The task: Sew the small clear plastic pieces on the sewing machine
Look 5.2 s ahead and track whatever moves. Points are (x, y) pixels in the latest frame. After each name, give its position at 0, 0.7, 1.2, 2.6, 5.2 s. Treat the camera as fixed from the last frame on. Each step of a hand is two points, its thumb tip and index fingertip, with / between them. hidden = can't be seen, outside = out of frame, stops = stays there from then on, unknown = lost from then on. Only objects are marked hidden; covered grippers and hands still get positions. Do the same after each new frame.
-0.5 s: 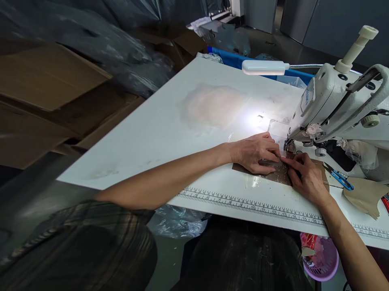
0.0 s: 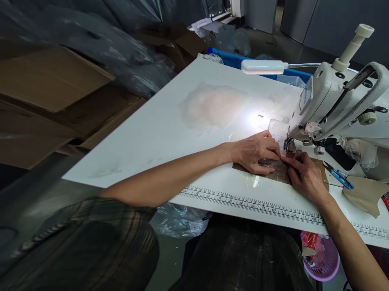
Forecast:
small clear plastic piece: (278, 137) (278, 136) (277, 136) (277, 133) (273, 147)
left hand: (273, 169)/(277, 164) (273, 169)/(279, 165) (272, 168)/(278, 163) (277, 158)/(280, 147) (280, 138)/(269, 138)
right hand: (290, 166)/(280, 158) (290, 166)/(280, 157) (288, 164)/(281, 155) (300, 156)/(297, 153) unknown

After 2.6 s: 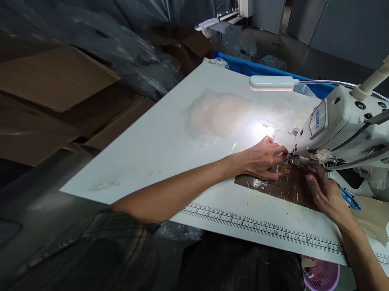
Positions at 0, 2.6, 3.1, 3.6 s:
small clear plastic piece: (283, 145) (277, 161) (303, 170) hidden
blue thread snips: (348, 198) hidden (346, 193) (331, 188)
left hand: (281, 173)/(284, 160) (286, 153)/(274, 151) (319, 210)/(324, 206) unknown

